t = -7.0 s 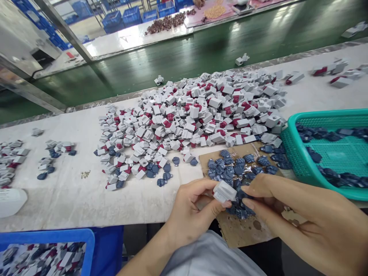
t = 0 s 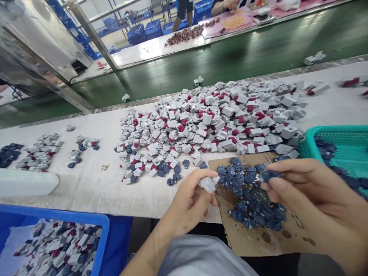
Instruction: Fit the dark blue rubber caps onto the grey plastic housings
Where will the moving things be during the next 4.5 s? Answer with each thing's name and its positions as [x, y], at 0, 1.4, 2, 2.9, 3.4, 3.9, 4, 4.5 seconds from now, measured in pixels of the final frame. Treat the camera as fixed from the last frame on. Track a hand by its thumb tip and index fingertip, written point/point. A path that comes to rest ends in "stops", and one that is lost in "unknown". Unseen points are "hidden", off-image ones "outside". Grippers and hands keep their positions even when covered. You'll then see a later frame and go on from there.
grey plastic housing: [208, 184] [204, 176] [202, 187] hidden hidden hidden hidden hidden
grey plastic housing: [126, 97] [126, 97] [126, 97] hidden hidden outside [116, 80] [150, 109]
grey plastic housing: [198, 81] [198, 81] [198, 81] hidden hidden [212, 18] [211, 48] hidden
dark blue rubber cap: [270, 176] [221, 175] hidden hidden hidden hidden hidden hidden
left hand: [214, 188]/[217, 177] [211, 181]/[200, 163] [218, 199]/[206, 172] unknown
right hand: [270, 176]/[271, 169] [221, 179]/[218, 174] unknown

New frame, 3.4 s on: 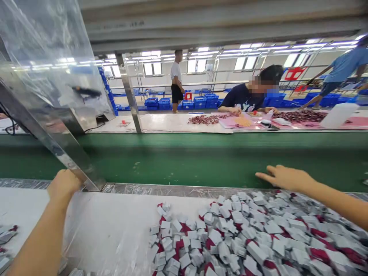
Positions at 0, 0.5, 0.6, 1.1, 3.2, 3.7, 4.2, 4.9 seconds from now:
grey plastic housing: hidden [34, 229] [224, 266] outside outside outside hidden hidden
left hand: [79, 174]/[74, 178] [80, 217]/[61, 237] outside unknown
right hand: [258, 170]/[271, 173] [287, 190]/[291, 193] [322, 245]/[322, 241] outside/[339, 257] unknown

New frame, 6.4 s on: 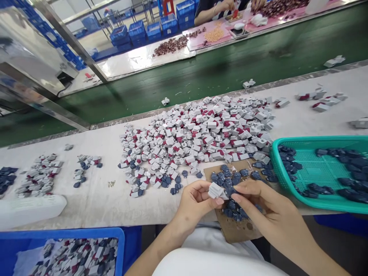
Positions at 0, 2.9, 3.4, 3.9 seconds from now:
grey plastic housing: [166, 101] [138, 105] [189, 162] [223, 199]
left hand: [229, 204]/[218, 192] [139, 111]/[135, 114] [199, 163]/[191, 160] [240, 200]/[240, 200]
right hand: [236, 192]/[236, 195] [280, 176]/[273, 167] [257, 192]/[248, 185] [244, 200]/[234, 190]

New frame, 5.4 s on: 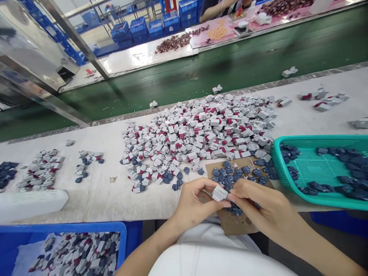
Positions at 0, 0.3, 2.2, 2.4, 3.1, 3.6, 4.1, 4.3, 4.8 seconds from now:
grey plastic housing: [154, 104] [154, 104] [126, 117] [137, 125] [221, 189] [205, 191] [204, 190] [207, 194] [213, 205]
dark blue rubber cap: [231, 198] [224, 193] hidden hidden hidden hidden hidden hidden hidden
dark blue rubber cap: hidden hidden hidden hidden hidden [249, 193] [244, 188] [247, 193] [229, 204]
left hand: [239, 209]/[223, 195] [235, 201]/[217, 192] [128, 106]/[124, 105] unknown
right hand: [234, 194]/[238, 209] [226, 189]/[233, 204] unknown

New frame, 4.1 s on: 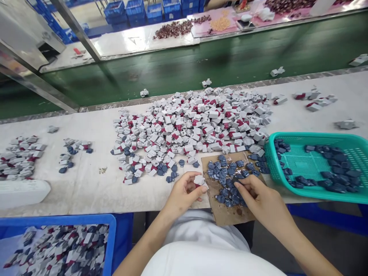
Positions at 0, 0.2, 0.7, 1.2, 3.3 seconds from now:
grey plastic housing: [200, 181] [203, 185] [210, 194] [208, 185] hidden
dark blue rubber cap: [237, 181] [239, 185] [224, 195] [217, 190] hidden
left hand: [211, 187]/[202, 177] [215, 193]/[204, 183] [225, 204]/[211, 191] [221, 197]/[209, 189] [155, 85]/[151, 83]
right hand: [236, 185]/[242, 192] [236, 187]/[243, 192] [226, 193]/[228, 200] [220, 181]/[219, 196] [227, 78]/[230, 70]

